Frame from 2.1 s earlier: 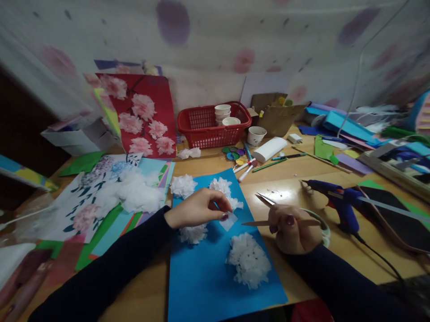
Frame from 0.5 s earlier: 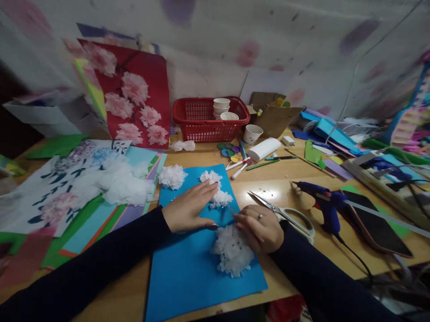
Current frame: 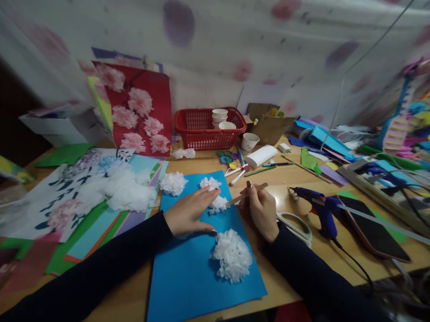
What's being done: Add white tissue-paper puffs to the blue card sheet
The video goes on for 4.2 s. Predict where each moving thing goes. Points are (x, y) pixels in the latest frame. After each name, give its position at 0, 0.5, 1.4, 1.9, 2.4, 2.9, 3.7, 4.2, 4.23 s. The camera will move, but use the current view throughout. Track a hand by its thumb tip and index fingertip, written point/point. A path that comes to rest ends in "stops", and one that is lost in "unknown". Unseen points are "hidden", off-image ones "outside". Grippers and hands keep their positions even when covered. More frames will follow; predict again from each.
wooden craft stick: (247, 194) (261, 196) (256, 199) (255, 199) (255, 200) (249, 210) (227, 221) (251, 200) (250, 201)
small white tissue square: hidden hidden hidden (172, 178) (224, 206) (222, 207) hidden hidden hidden
left hand: (217, 236)/(222, 192) (211, 222)/(221, 193) (146, 161)/(142, 162) (177, 177)/(174, 171) (221, 212)/(222, 206) (221, 206)/(224, 201) (215, 224)/(224, 188) stops
right hand: (248, 184)/(241, 196) (270, 184)/(257, 194) (262, 189)/(251, 199) unknown

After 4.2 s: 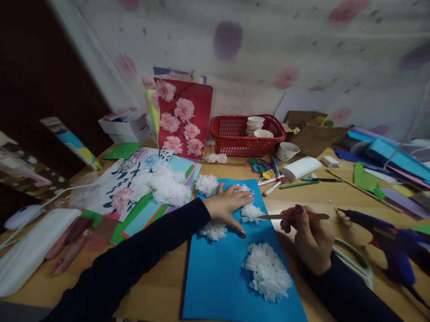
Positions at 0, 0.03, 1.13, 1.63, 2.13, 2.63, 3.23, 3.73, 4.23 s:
wooden craft stick: (293, 216) (292, 217) (304, 219) (301, 219) (299, 220) (298, 221) (296, 216) (289, 224) (282, 228)
small white tissue square: hidden hidden hidden hidden (219, 177) (247, 215) (261, 218) (260, 218) hidden
left hand: (247, 236)/(257, 200) (247, 236)/(257, 201) (165, 157)/(164, 158) (171, 156)/(166, 156) (220, 173)/(215, 169) (249, 217)/(250, 210) (256, 220)/(259, 220) (252, 216)/(258, 212) (244, 238)/(250, 190)
right hand: (298, 209)/(282, 216) (296, 210)/(281, 217) (312, 211)/(294, 216) (310, 212)/(290, 217) unknown

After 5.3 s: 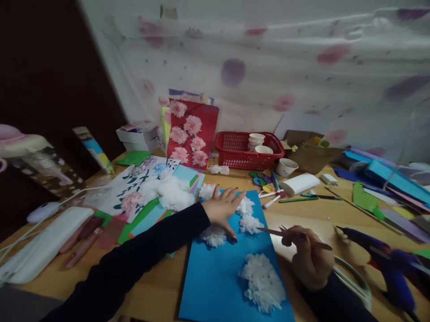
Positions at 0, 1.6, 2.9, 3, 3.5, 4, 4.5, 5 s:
wooden craft stick: (293, 237) hidden (279, 231) (282, 230) (290, 231) (280, 228) (289, 229) (280, 234)
small white tissue square: hidden (207, 181) (253, 243) (257, 244) (240, 216) (249, 228) (253, 228) (254, 229)
left hand: (237, 242)/(245, 192) (207, 179)/(207, 178) (253, 249)/(262, 255) (257, 251)/(262, 254) (242, 218)/(241, 216) (246, 230)/(245, 233) (249, 229)/(252, 232) (250, 229)/(252, 230)

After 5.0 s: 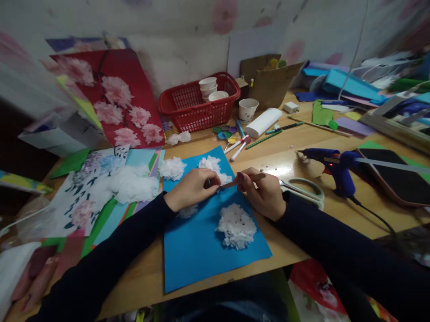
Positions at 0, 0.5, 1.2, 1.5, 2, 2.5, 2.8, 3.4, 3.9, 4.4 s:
wooden craft stick: (242, 182) (234, 191) (249, 175) (253, 174) (251, 175) (249, 176) stops
left hand: (218, 187)/(220, 188) (214, 210)/(217, 165) (212, 207)/(216, 166) (161, 156)/(166, 150) (138, 170)/(138, 166) (140, 168)/(136, 165) (146, 168)/(146, 162) (143, 159)/(145, 164) (135, 158)/(135, 159) (136, 152)/(132, 156)
right hand: (241, 175)/(235, 182) (233, 191)/(230, 194) (252, 166)/(243, 177) (256, 164)/(245, 175) unknown

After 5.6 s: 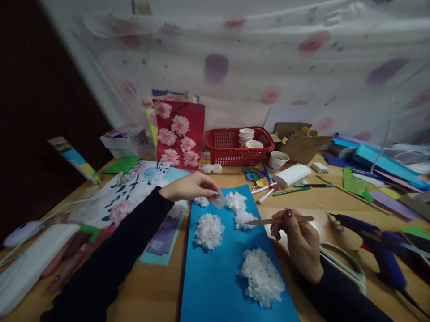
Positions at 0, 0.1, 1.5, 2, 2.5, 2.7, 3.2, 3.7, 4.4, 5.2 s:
wooden craft stick: (279, 221) (277, 220) (277, 218) (283, 214) (284, 218) (283, 218) (281, 217) (279, 221) (284, 220) (273, 227)
small white tissue square: (218, 200) (238, 213) (254, 222) (255, 217) (254, 224) (253, 223) (252, 223) (245, 219) (248, 223) (245, 224)
left hand: (217, 196)/(221, 196) (235, 210)/(239, 210) (255, 222)/(253, 219) (255, 219)/(250, 214) (256, 228)/(252, 225) (256, 230)/(253, 225) (253, 224)/(252, 224) (246, 219)/(244, 217) (244, 223)/(246, 224) (242, 224)/(243, 223)
right hand: (287, 212)/(274, 219) (286, 211)/(272, 220) (290, 204)/(280, 213) (295, 203)/(284, 211) (296, 204)/(286, 215) (295, 205)/(284, 215) (292, 205)/(280, 214) (282, 210)/(272, 224) (293, 210)/(277, 220) (275, 222)/(263, 229)

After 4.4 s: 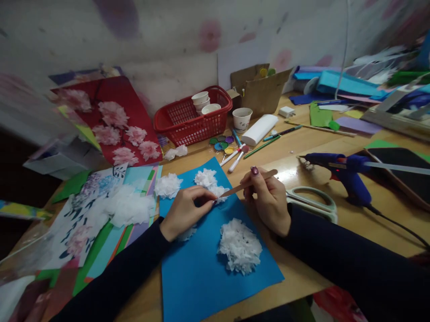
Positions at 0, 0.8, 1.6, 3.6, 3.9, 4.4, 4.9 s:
wooden craft stick: (248, 183) (238, 196) (223, 191) (241, 173) (227, 187) (231, 187) (234, 180)
small white tissue square: hidden hidden hidden (152, 184) (192, 205) (206, 202) (214, 192)
left hand: (214, 200)/(218, 200) (213, 201)/(214, 200) (197, 209)/(212, 193) (149, 180)/(155, 169) (190, 203)/(202, 179) (208, 199)/(216, 184) (213, 187)/(213, 175)
right hand: (254, 169)/(243, 186) (237, 190)/(230, 200) (220, 186)/(219, 196) (242, 159)/(240, 169) (232, 166)/(232, 179) (234, 165)/(233, 181) (239, 163)/(236, 177)

